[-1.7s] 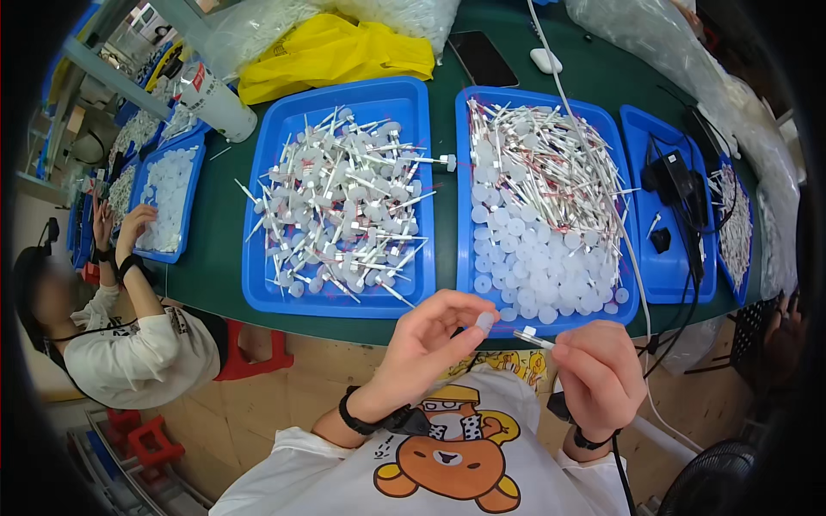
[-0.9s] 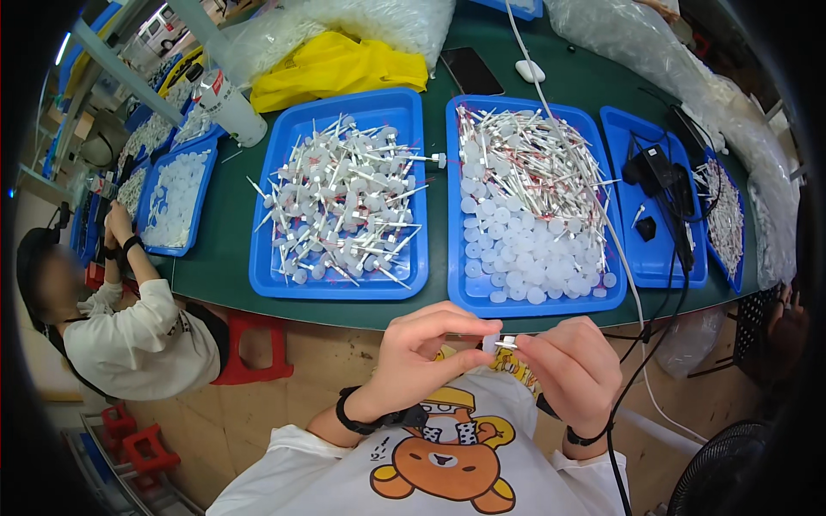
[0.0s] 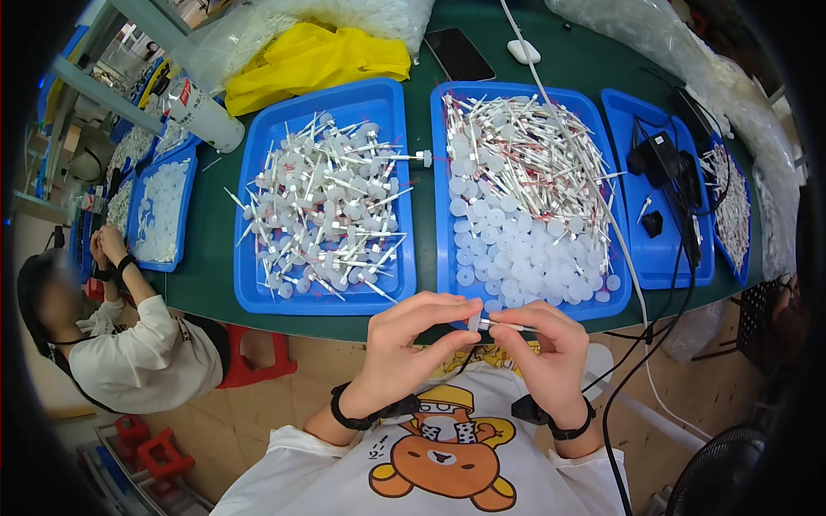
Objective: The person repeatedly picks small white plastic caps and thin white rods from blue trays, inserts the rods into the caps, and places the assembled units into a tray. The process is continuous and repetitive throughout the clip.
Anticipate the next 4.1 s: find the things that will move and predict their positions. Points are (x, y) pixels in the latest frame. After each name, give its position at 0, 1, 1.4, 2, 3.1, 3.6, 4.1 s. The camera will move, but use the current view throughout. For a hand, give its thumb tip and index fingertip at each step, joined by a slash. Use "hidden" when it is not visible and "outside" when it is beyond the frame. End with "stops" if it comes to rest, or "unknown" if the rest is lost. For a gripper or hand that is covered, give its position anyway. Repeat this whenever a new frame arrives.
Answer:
translucent white round cap: hidden hidden hidden (463, 288) (458, 295) (461, 302) (479, 318)
thin white rod with red wire: hidden hidden hidden hidden (508, 304) (505, 308) (498, 317)
left hand: (470, 338)/(471, 306) (431, 306)/(441, 271) (496, 302)/(517, 276) (466, 301)/(470, 280) (452, 302)/(451, 266) (456, 313)/(455, 283) (478, 340)/(483, 301)
right hand: (492, 330)/(493, 314) (597, 274)/(598, 262) (585, 266)/(584, 251) (561, 260)/(570, 251) (520, 330)/(506, 297) (519, 337)/(498, 304) (501, 334)/(500, 311)

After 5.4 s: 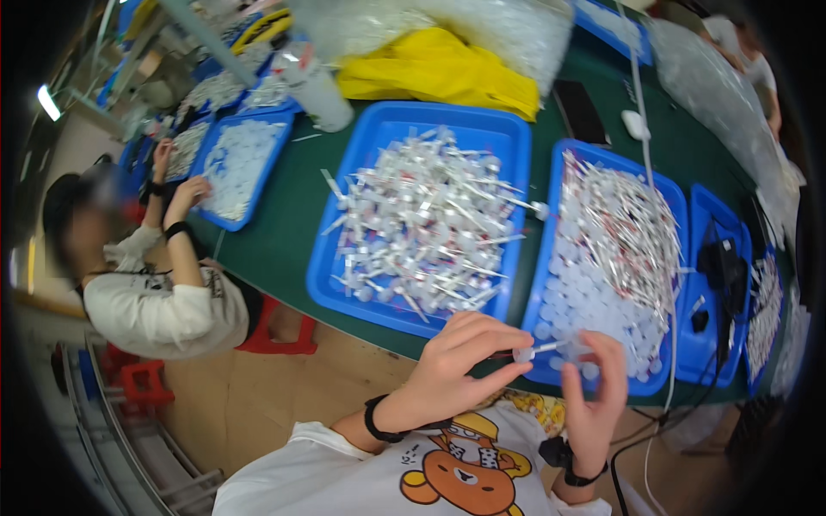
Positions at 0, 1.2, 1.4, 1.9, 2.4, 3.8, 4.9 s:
translucent white round cap: hidden hidden hidden hidden (541, 338) (546, 347) (553, 371)
thin white rod with red wire: hidden hidden hidden hidden (636, 321) (592, 414) (592, 393)
left hand: (521, 366)/(527, 339) (540, 347)/(555, 329) (535, 348)/(554, 327) (547, 369)/(559, 352) (534, 350)/(540, 320) (528, 357)/(549, 324) (538, 389)/(559, 351)
right hand: (565, 369)/(581, 339) (618, 342)/(626, 336) (621, 313)/(627, 307) (591, 210)/(600, 211) (615, 325)/(631, 306) (556, 393)/(587, 392) (560, 380)/(581, 373)

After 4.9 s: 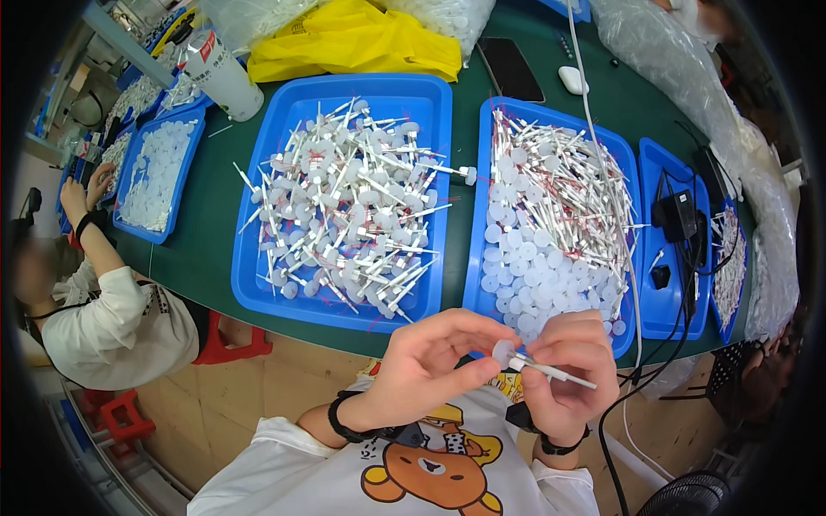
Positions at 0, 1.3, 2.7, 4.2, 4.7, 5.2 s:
translucent white round cap: (503, 352) (478, 345) hidden hidden hidden hidden
thin white rod with red wire: (552, 373) (510, 348) hidden hidden hidden hidden
translucent white round cap: hidden hidden hidden (496, 346) (500, 352) (511, 369)
thin white rod with red wire: hidden hidden hidden (560, 390) (565, 392) (528, 374)
left hand: (489, 374)/(507, 330) (473, 358)/(479, 331) (512, 317)/(521, 295) (496, 360)/(495, 324) (494, 376)/(500, 336) (509, 397)/(509, 350)
right hand: (513, 362)/(536, 353) (497, 355)/(496, 342) (611, 250)/(618, 241) (525, 400)/(523, 373) (536, 400)/(528, 380) (526, 396)/(534, 364)

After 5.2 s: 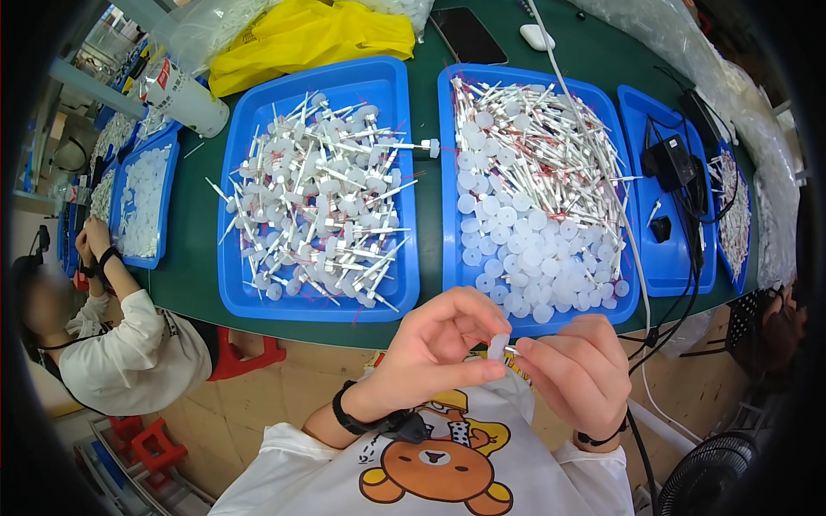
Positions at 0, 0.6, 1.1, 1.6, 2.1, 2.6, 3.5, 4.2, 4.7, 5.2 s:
translucent white round cap: (498, 347) (492, 356) (485, 370) hidden hidden hidden hidden hidden hidden hidden
thin white rod with red wire: (519, 351) (511, 356) (499, 370) hidden hidden hidden hidden hidden hidden hidden
translucent white round cap: hidden hidden hidden hidden hidden (494, 297) (482, 292) (517, 337) (508, 329) (506, 327)
thin white rod with red wire: hidden hidden hidden hidden hidden hidden (611, 255) (624, 348) (607, 340) (600, 356)
left hand: (500, 377)/(493, 327) (491, 368)/(491, 340) (479, 377)/(474, 355) (454, 311)/(460, 274) (509, 311)/(512, 291) (502, 315)/(506, 291) (478, 317)/(480, 274) (499, 361)/(510, 312) (490, 355)/(500, 307) (490, 353)/(500, 307)
right hand: (521, 374)/(522, 339) (509, 359)/(510, 347) (498, 369)/(488, 351) (603, 285)/(612, 256) (591, 230)/(591, 223) (584, 220)/(584, 213) (597, 275)/(600, 250) (570, 351)/(594, 327) (550, 344)/(570, 327) (532, 355)/(556, 339)

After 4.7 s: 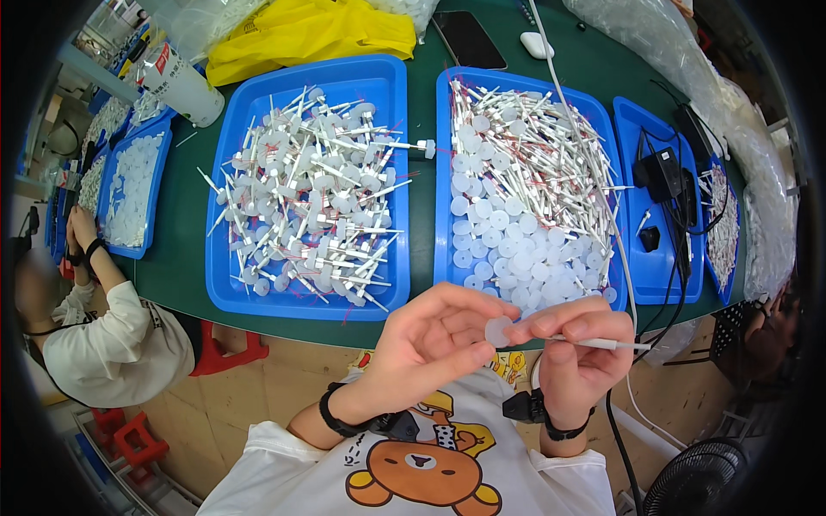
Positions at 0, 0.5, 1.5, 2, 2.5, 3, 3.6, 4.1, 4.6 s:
translucent white round cap: (499, 332) (497, 329) (489, 364) (485, 385) hidden hidden hidden hidden hidden
thin white rod with red wire: (599, 343) (591, 359) (511, 367) (502, 380) hidden hidden hidden hidden hidden
left hand: (481, 357)/(492, 309) (481, 354)/(492, 309) (480, 387)/(496, 342) (475, 389)/(491, 369) (311, 257)/(282, 210) (365, 289)/(357, 240) (369, 305)/(342, 251) (480, 352)/(486, 316) (492, 324)/(497, 290)
right hand: (542, 347)/(562, 330) (523, 357)/(548, 341) (509, 376)/(516, 358) (486, 389)/(492, 368) (527, 334)/(544, 298) (529, 335)/(535, 309) (524, 328)/(526, 302) (446, 177)/(446, 163) (429, 117)/(415, 86)

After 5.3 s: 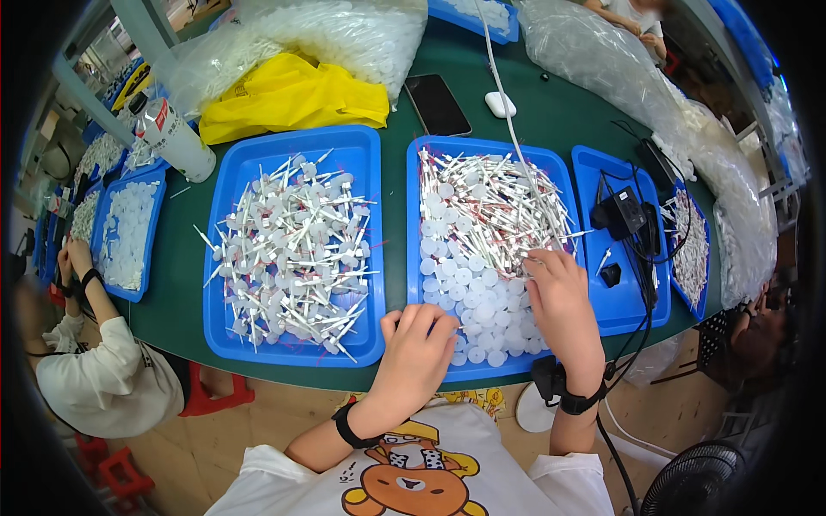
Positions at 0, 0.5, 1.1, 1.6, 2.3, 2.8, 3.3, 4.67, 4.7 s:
translucent white round cap: hidden (447, 349) (431, 357) (435, 346) (436, 355) (434, 358) (457, 378) (293, 343) (293, 343)
thin white rod with red wire: hidden hidden hidden (550, 288) (480, 381) (485, 379) (476, 380) (315, 353) (315, 353)
left hand: (450, 341)/(457, 327) (457, 359)/(450, 342) (445, 367)/(441, 345) (436, 361)/(434, 329) (425, 363)/(435, 337) (420, 365)/(434, 337) (451, 397)/(462, 362) (425, 352)/(431, 329) (429, 349)/(436, 327)
right hand: (530, 286)/(529, 266) (530, 289)/(532, 262) (529, 296)/(530, 279) (545, 307)/(547, 289) (486, 394)/(480, 382) (490, 395)/(486, 379) (485, 396)/(482, 378) (530, 349)/(532, 340) (531, 349)/(533, 339)

